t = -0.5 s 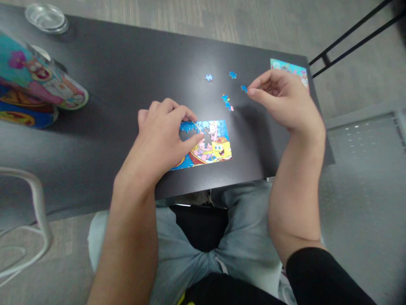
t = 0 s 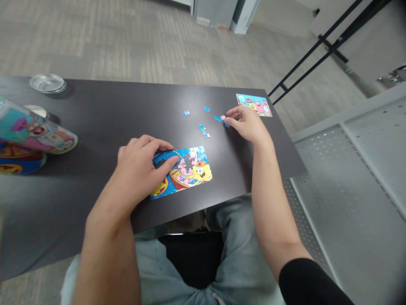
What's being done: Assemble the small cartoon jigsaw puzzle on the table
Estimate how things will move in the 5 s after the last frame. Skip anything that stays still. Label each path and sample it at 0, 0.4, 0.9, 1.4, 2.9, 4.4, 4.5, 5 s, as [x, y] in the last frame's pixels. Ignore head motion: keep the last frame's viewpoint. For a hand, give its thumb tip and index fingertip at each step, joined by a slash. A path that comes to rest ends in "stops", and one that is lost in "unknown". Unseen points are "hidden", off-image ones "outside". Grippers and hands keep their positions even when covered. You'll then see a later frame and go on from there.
blue jigsaw piece with yellow marks: [202, 128] [202, 128] [201, 128] [202, 128] [173, 156] [157, 177] [159, 176] [153, 171]
left hand: [173, 156]/[171, 154] [169, 154]/[166, 153] [163, 154]/[165, 152] [165, 156]/[165, 153] [153, 156]/[158, 151] [157, 158]/[159, 155] [158, 158]/[161, 155] [157, 158]/[162, 153]
right hand: [225, 122]/[226, 118] [206, 137]/[210, 132] [204, 131]/[205, 127] [206, 133]/[203, 129] [176, 159]/[184, 152] [165, 173]/[172, 169] [166, 171]/[171, 167] [162, 171]/[167, 163]

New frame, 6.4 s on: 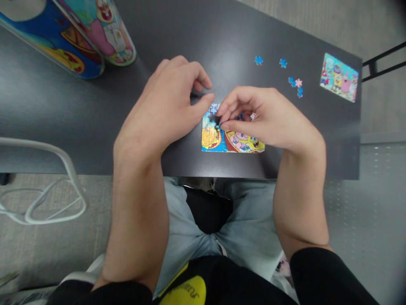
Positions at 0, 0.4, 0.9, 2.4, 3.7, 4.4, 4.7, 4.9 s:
blue and pink jigsaw piece: hidden hidden hidden [265, 97] [251, 115] [254, 108] [250, 110] [252, 106]
left hand: [221, 102]/[214, 101] [222, 102]/[214, 102] [215, 101]/[210, 101] [222, 115]/[210, 104] [221, 113]/[215, 104] [244, 112]/[240, 115] [246, 111]/[238, 119] [245, 102]/[232, 110]
right hand: [221, 129]/[220, 121] [220, 127]/[218, 121] [221, 128]/[219, 120] [254, 103]/[269, 96] [247, 121]/[249, 116] [248, 123]/[255, 103] [247, 126]/[251, 106] [250, 114]/[248, 103]

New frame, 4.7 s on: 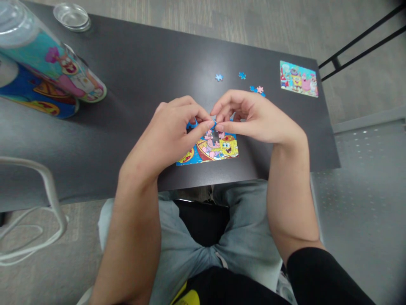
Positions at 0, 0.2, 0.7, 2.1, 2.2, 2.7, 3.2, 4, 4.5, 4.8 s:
pink jigsaw piece: [260, 89] [260, 89] [260, 89] [260, 89] [260, 89] [254, 89] [250, 94] [241, 110] [237, 111] [237, 112]
left hand: [211, 125]/[208, 132] [208, 118]/[201, 125] [194, 116]/[190, 121] [203, 123]/[198, 127] [204, 122]/[198, 127] [204, 121]/[195, 123] [198, 120]/[193, 121] [196, 119]/[191, 120] stops
right hand: [213, 138]/[214, 119] [215, 127]/[212, 118] [212, 134]/[216, 128] [265, 85]/[272, 86] [257, 93]/[267, 89] [246, 98]/[256, 92] [247, 101]/[251, 98] [237, 118]/[245, 109] [234, 118]/[237, 111] [235, 118]/[238, 113]

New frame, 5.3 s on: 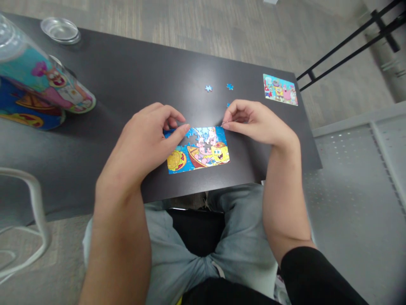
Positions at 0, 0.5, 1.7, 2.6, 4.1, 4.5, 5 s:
pink jigsaw piece: [224, 125] [206, 144] [205, 145] [206, 144] [210, 147] stops
blue jigsaw piece: [250, 106] [250, 106] [250, 106] [250, 106] [248, 112] [226, 118] [195, 138]
left hand: [185, 130]/[184, 129] [189, 130]/[184, 129] [188, 128]/[184, 126] [189, 128]/[184, 126] [181, 127]/[177, 125] [182, 127]/[177, 125] [178, 126]/[178, 126]
right hand: [218, 131]/[226, 125] [205, 152]/[210, 137] [206, 148]/[207, 141] [205, 153]/[209, 140] [245, 115]/[251, 112] [220, 117]/[226, 114] [192, 140]/[198, 135]

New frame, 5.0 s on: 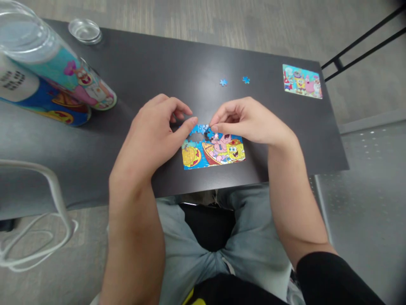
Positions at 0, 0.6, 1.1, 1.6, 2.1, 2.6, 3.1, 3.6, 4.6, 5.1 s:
blue jigsaw piece: [210, 133] [209, 137] [206, 123] hidden hidden hidden hidden hidden hidden hidden
light blue jigsaw piece: [223, 82] [223, 82] [223, 82] [223, 82] [222, 82] [214, 95] [212, 101] [198, 125] [198, 136] [199, 135]
left hand: [192, 121]/[192, 121] [194, 122]/[192, 120] [198, 124]/[196, 123] [207, 129]/[206, 128] [206, 125]/[206, 128] [186, 113]/[193, 123] [183, 114]/[189, 115] [186, 123]/[188, 115] [194, 133]/[195, 124] [192, 133]/[195, 126]
right hand: [206, 135]/[212, 130] [206, 139]/[210, 133] [209, 128]/[211, 123] [252, 87]/[252, 85] [224, 90]/[217, 84] [218, 100]/[213, 94] [213, 109]/[214, 104] [203, 132]/[207, 126] [204, 142]/[206, 136] [207, 137]/[206, 135]

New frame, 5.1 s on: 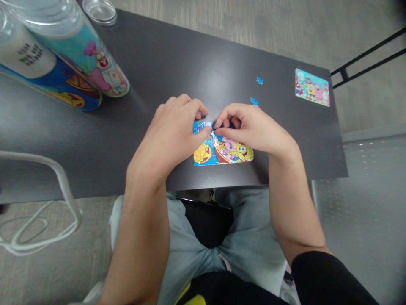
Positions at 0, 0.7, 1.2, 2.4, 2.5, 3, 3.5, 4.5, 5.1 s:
blue jigsaw piece: [254, 102] [254, 102] [243, 105] [219, 119] [218, 120] [213, 121] [204, 130] hidden hidden
left hand: [202, 129]/[206, 122] [201, 124]/[201, 118] [203, 122]/[199, 119] [225, 128]/[215, 124] [225, 129]/[213, 124] [220, 132]/[205, 132] [201, 144]/[193, 137] [209, 128]/[199, 125] [202, 128]/[202, 126]
right hand: [217, 133]/[217, 132] [255, 105]/[260, 102] [245, 112]/[248, 109] [220, 129]/[226, 112] [216, 128]/[225, 111] [209, 127]/[217, 106] [204, 138]/[209, 123] [245, 80]/[254, 82] [256, 89]/[255, 84]

